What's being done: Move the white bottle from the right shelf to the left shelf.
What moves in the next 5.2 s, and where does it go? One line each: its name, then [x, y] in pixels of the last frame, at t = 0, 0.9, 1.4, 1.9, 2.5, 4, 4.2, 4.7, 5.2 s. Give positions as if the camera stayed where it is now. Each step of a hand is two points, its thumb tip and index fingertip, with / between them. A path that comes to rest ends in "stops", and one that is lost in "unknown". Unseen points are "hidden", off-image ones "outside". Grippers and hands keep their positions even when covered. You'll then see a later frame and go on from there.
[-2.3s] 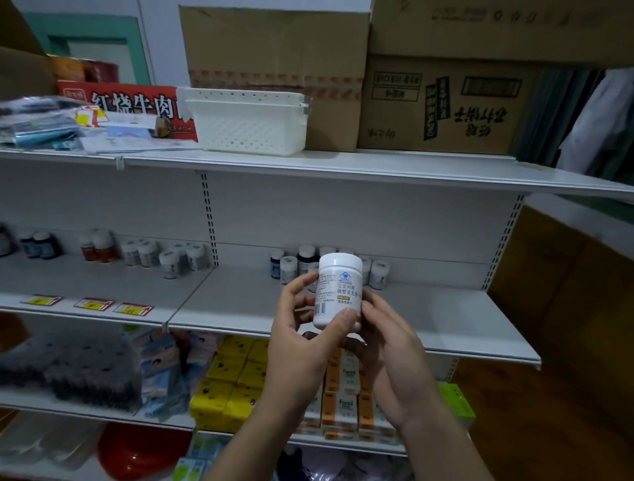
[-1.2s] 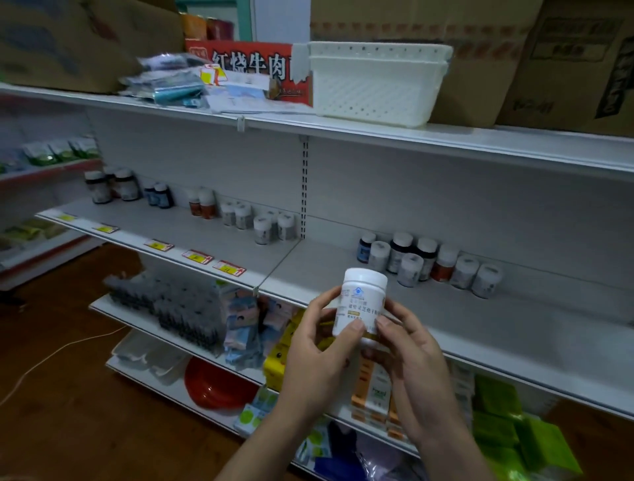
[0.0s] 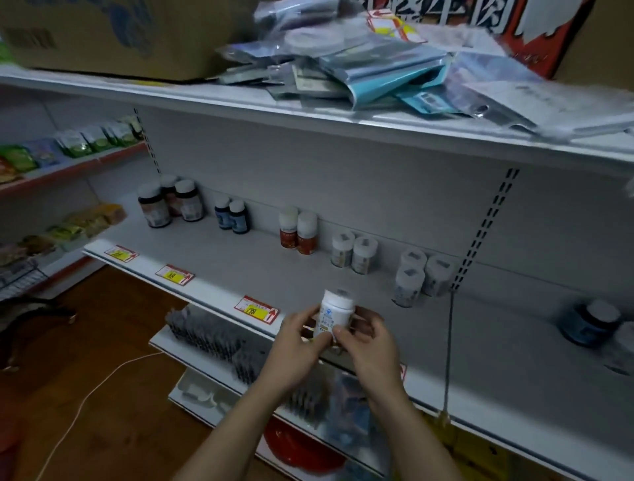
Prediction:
white bottle with gold-trimmed label: [334, 316] [334, 258] stops
left hand: [332, 329]/[327, 304] [324, 267]/[329, 261] [333, 268]/[334, 253] [561, 423]/[569, 393] outside outside unknown
right hand: [334, 330]/[346, 309] [319, 253]/[324, 253] [345, 274]/[369, 267] [596, 458]/outside outside outside outside unknown

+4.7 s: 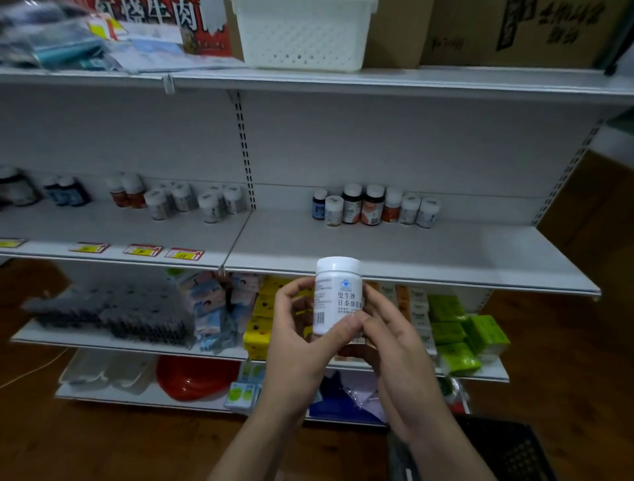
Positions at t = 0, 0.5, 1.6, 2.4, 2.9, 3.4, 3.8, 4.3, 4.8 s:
white bottle with black lettering: [338, 298] [407, 264] [454, 259] [413, 276] [283, 280] [167, 286] [109, 297] [88, 267] [114, 227]
left hand: [364, 324]/[324, 281] [428, 289]/[397, 251] [494, 285]/[450, 249] [434, 298]/[407, 267] [298, 296]/[272, 268] [161, 303]/[148, 277] [101, 312]/[90, 289] [82, 279]/[76, 260] [111, 238]/[104, 219]
right hand: [356, 312]/[351, 283] [427, 287]/[437, 246] [483, 281]/[478, 247] [437, 295]/[435, 263] [303, 293]/[296, 270] [178, 300]/[180, 275] [108, 310]/[110, 284] [92, 272]/[95, 256] [121, 228]/[121, 220]

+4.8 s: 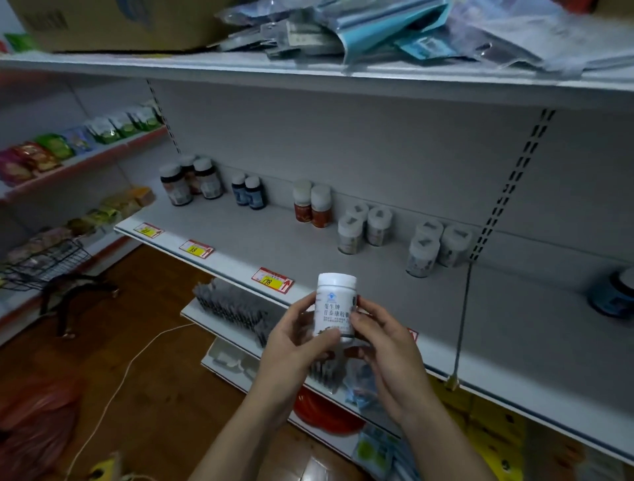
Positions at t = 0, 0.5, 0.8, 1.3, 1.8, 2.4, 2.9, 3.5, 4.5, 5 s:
white bottle with black lettering: [335, 304] [368, 286] [378, 282] [403, 296] [455, 285] [449, 262] stops
left hand: [339, 336]/[328, 295] [354, 305]/[373, 285] [357, 295]/[380, 279] [387, 303]/[395, 292] [444, 296]/[441, 286] [439, 282]/[451, 276] [435, 283]/[446, 273] [581, 333]/[590, 315] outside unknown
right hand: [350, 316]/[346, 296] [372, 306]/[384, 277] [374, 300]/[391, 274] [394, 305]/[415, 290] [441, 293]/[462, 280] [432, 272]/[453, 265] [446, 284]/[481, 276] [633, 358]/outside outside unknown

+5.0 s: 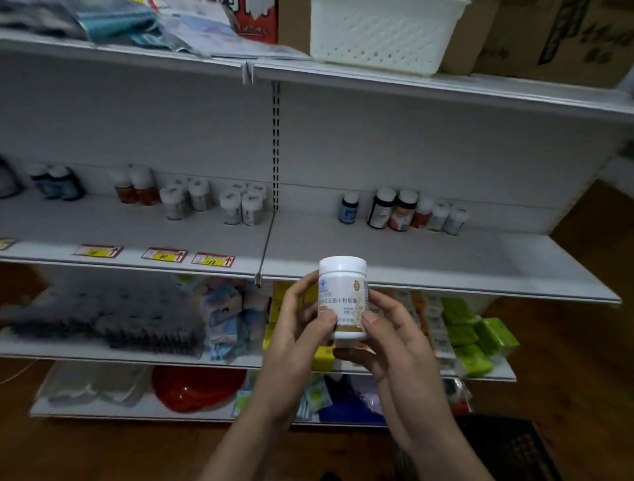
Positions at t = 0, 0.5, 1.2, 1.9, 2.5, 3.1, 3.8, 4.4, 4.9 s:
white bottle with gold-trimmed label: [343, 296] [430, 305] [534, 294] [512, 304] [323, 306] [180, 276] [195, 210] [191, 202] [189, 204]
left hand: [334, 316]/[327, 276] [462, 347]/[427, 276] [611, 338]/[543, 282] [549, 333]/[526, 292] [342, 320]/[317, 291] [170, 283]/[155, 255] [179, 220]/[189, 211] [167, 213]/[174, 203] [230, 220]/[234, 205]
right hand: [362, 316]/[355, 292] [462, 350]/[449, 294] [595, 328]/[555, 285] [577, 341]/[550, 288] [339, 326]/[340, 288] [171, 288]/[180, 264] [182, 209]/[193, 211] [175, 202]/[181, 204] [238, 216]/[256, 208]

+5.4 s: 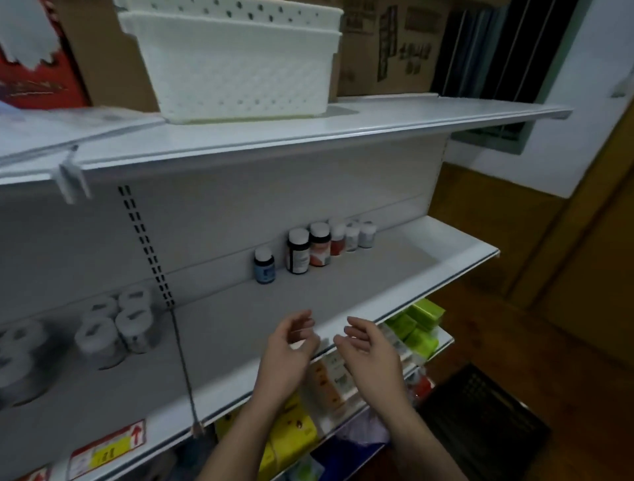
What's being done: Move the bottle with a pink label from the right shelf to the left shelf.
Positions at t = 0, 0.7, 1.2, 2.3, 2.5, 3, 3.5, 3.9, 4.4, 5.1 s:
dark bottle with pink label: [298, 251] [299, 252] [307, 263] [486, 305] [490, 304] [501, 303] [500, 312] [473, 341] outside outside
left hand: [315, 334]/[312, 313] [315, 265]/[302, 255] [319, 254]/[311, 258] [561, 299]/[506, 263] [565, 298]/[511, 263] [528, 309]/[500, 273] [551, 310]/[491, 277] [519, 340]/[448, 315] outside outside
right hand: [335, 337]/[345, 319] [322, 260]/[316, 259] [329, 252]/[321, 248] [517, 300]/[497, 281] [518, 303]/[503, 284] [537, 311]/[536, 276] [522, 312]/[511, 289] [493, 340]/[484, 318] outside outside

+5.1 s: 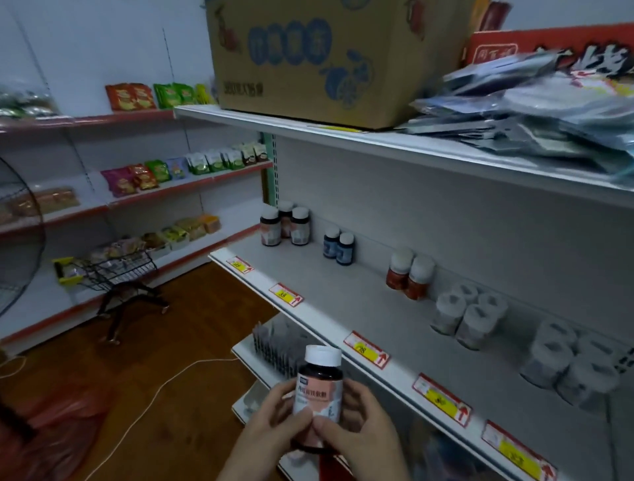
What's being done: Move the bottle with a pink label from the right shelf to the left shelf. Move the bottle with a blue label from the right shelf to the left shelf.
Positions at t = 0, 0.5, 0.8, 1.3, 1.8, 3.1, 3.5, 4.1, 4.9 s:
dark bottle with pink label: [318, 397] [277, 278] [266, 238] [273, 223] [272, 221] hidden hidden hidden hidden
left hand: [317, 416]/[310, 385] [266, 290]/[267, 287] [259, 249]/[263, 243] [264, 239]/[271, 236] [272, 244]/[280, 243] outside outside outside outside
right hand: [308, 431]/[328, 388] [266, 294]/[286, 282] [255, 243]/[273, 239] [266, 231]/[282, 224] [281, 246]/[297, 237] outside outside outside outside

